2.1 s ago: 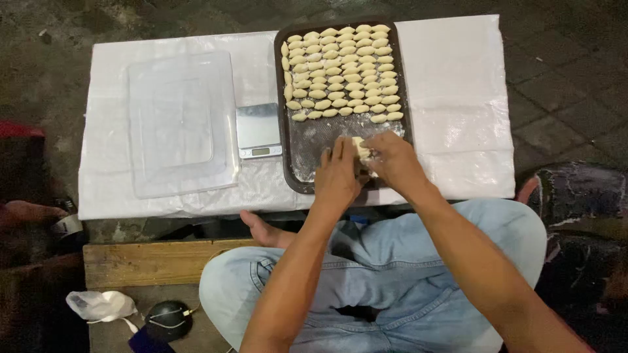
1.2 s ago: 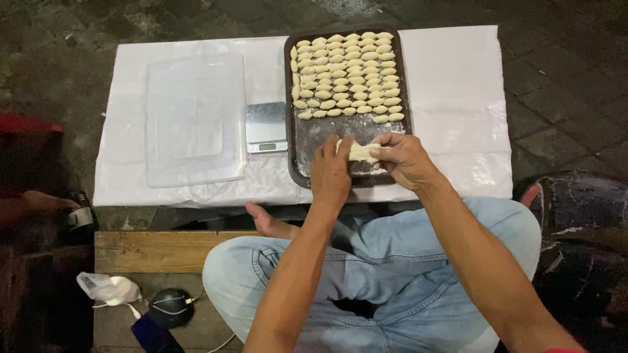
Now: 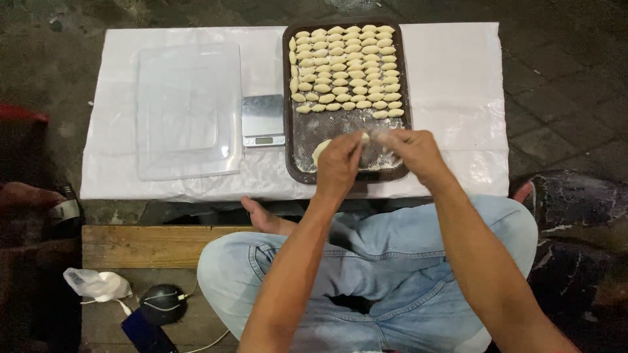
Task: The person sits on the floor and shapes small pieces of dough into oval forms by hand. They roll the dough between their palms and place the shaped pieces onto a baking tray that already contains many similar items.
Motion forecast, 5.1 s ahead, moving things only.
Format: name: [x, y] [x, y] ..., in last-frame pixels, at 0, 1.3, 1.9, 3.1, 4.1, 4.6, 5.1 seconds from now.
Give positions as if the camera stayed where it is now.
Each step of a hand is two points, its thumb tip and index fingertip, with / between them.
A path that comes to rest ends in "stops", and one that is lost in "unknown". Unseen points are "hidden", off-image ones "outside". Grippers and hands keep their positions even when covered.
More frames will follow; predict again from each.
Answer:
small dough piece: [364, 138] [352, 137] [271, 120] [358, 137] hidden hidden hidden
left hand: [363, 145]/[366, 137] [357, 137]/[354, 138] [267, 115]/[264, 116] [349, 130]/[351, 133] [365, 170]/[373, 167] [337, 138]/[353, 157] [372, 149]/[374, 153]
right hand: [377, 134]/[375, 133] [357, 139]/[360, 133] [371, 121]/[370, 116] [350, 139]/[355, 128] [365, 161]/[369, 110] [356, 169]/[351, 116] [376, 150]/[370, 99]

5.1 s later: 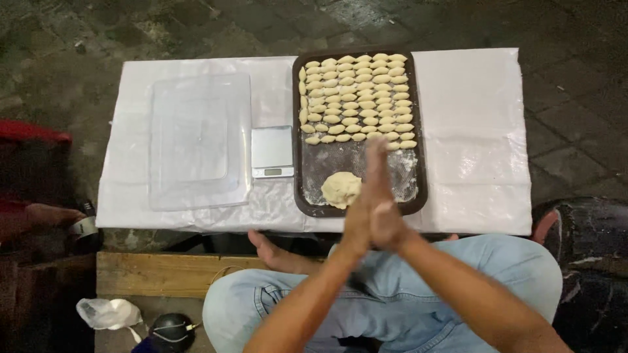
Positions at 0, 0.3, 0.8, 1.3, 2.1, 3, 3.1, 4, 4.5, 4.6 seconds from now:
small dough piece: hidden hidden hidden hidden hidden hidden hidden [362, 195] [345, 182] [346, 182]
left hand: [379, 187]/[381, 187] [360, 193]/[378, 184] [371, 185]/[375, 160] [358, 179]/[365, 151] [362, 181]/[370, 153] [363, 175]/[385, 160] [362, 177]/[383, 165] [328, 168]/[372, 154] [295, 164]/[335, 134] [297, 164]/[336, 135]
right hand: [382, 201]/[376, 147] [370, 210]/[371, 157] [381, 196]/[377, 146] [382, 196]/[382, 148] [390, 176]/[392, 136] [387, 173]/[399, 133] [386, 171]/[398, 130] [390, 160]/[390, 126] [343, 194]/[347, 170] [344, 192]/[346, 172]

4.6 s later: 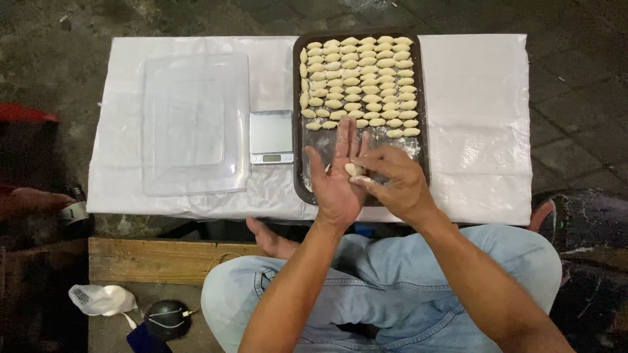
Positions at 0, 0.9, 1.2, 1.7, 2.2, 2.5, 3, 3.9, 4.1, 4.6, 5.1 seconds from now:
small dough piece: [354, 170] [369, 149] [372, 153] [374, 154] [373, 155] [410, 120] [380, 133] stops
left hand: [304, 151]/[344, 121] [361, 151]/[359, 144] [370, 151]/[364, 141] [367, 154]/[365, 147] [365, 153]/[363, 147] [350, 146]/[344, 138] [351, 147]/[348, 140] [355, 150]/[354, 144] stops
right hand: [352, 180]/[355, 160] [373, 161]/[378, 141] [373, 163]/[373, 143] [373, 165]/[374, 146] [372, 164]/[376, 151] [408, 130]/[414, 120] [383, 141]/[383, 132] [384, 145]/[387, 134] [383, 145]/[384, 134] stops

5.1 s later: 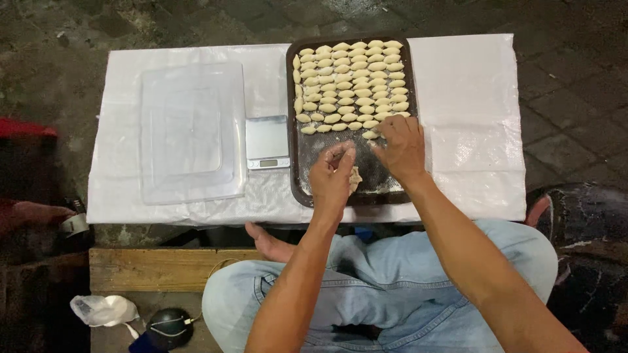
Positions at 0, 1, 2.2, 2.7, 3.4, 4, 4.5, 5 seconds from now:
large lump of dough: [352, 178] [352, 178] [347, 185] [341, 174] [353, 178] [360, 176] [360, 158] [366, 161]
left hand: [352, 152]/[349, 145] [331, 145]/[328, 138] [357, 186]/[328, 166] [346, 172]/[333, 157] [351, 175]/[337, 162] [339, 148]/[363, 154] [366, 169]/[352, 149] [354, 159]/[358, 163]
right hand: [372, 146]/[379, 133] [389, 143]/[394, 140] [401, 170]/[402, 164] [387, 180]/[391, 168] [367, 154]/[356, 167] [365, 146]/[346, 158] [369, 143]/[359, 142] [390, 147]/[373, 161]

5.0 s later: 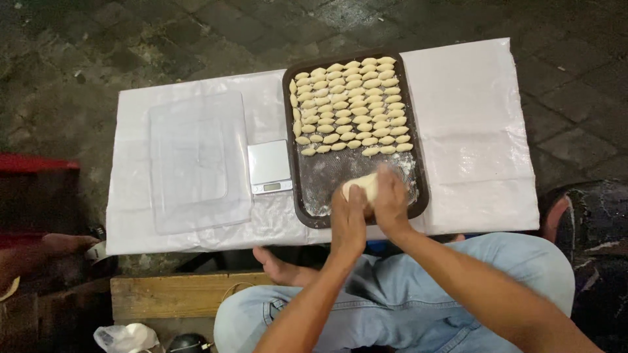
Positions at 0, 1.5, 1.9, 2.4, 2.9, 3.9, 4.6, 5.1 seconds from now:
large lump of dough: [362, 188] [355, 201] [377, 185] [361, 192] [358, 193] [348, 193] [348, 194] [341, 180]
left hand: [351, 186]/[356, 188] [334, 175]/[352, 185] [363, 185]/[354, 180] [348, 175]/[355, 178] [339, 172]/[360, 190] [329, 174]/[342, 183] [350, 181]/[348, 184] [370, 200]/[341, 160]
right hand: [388, 168]/[373, 183] [359, 178]/[348, 174] [394, 166]/[382, 172] [370, 167]/[361, 177] [369, 172]/[347, 168] [349, 178]/[339, 165] [363, 177]/[343, 176] [367, 165]/[366, 165]

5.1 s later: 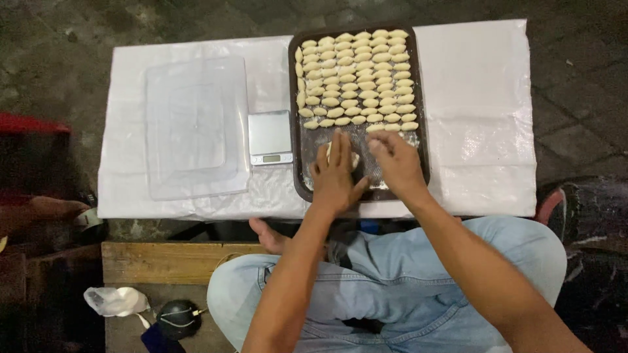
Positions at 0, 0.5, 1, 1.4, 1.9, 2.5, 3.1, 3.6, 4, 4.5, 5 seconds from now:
large lump of dough: [342, 156] [348, 159] [372, 197] [363, 245] [333, 215] [337, 176] [338, 168] [337, 164] [346, 174] [343, 170] [337, 173]
small dough piece: hidden hidden hidden hidden hidden hidden hidden hidden [358, 174] [361, 156] [274, 128]
left hand: [371, 178]/[344, 135] [342, 159]/[343, 150] [372, 206]/[351, 166] [359, 231]/[360, 225] [349, 219]/[317, 195] [329, 175]/[325, 163] [328, 173]/[314, 147] [335, 178]/[333, 150] [340, 179]/[341, 155] [355, 180]/[338, 142] [282, 134]/[277, 133]
right hand: [371, 140]/[370, 141] [362, 191]/[358, 154] [378, 195]/[387, 180] [375, 243]/[376, 235] [426, 219]/[438, 197] [410, 196]/[414, 191] [348, 170]/[345, 150] [348, 165]/[349, 154] [357, 172]/[360, 164] [383, 149]/[374, 142] [381, 152]/[379, 145]

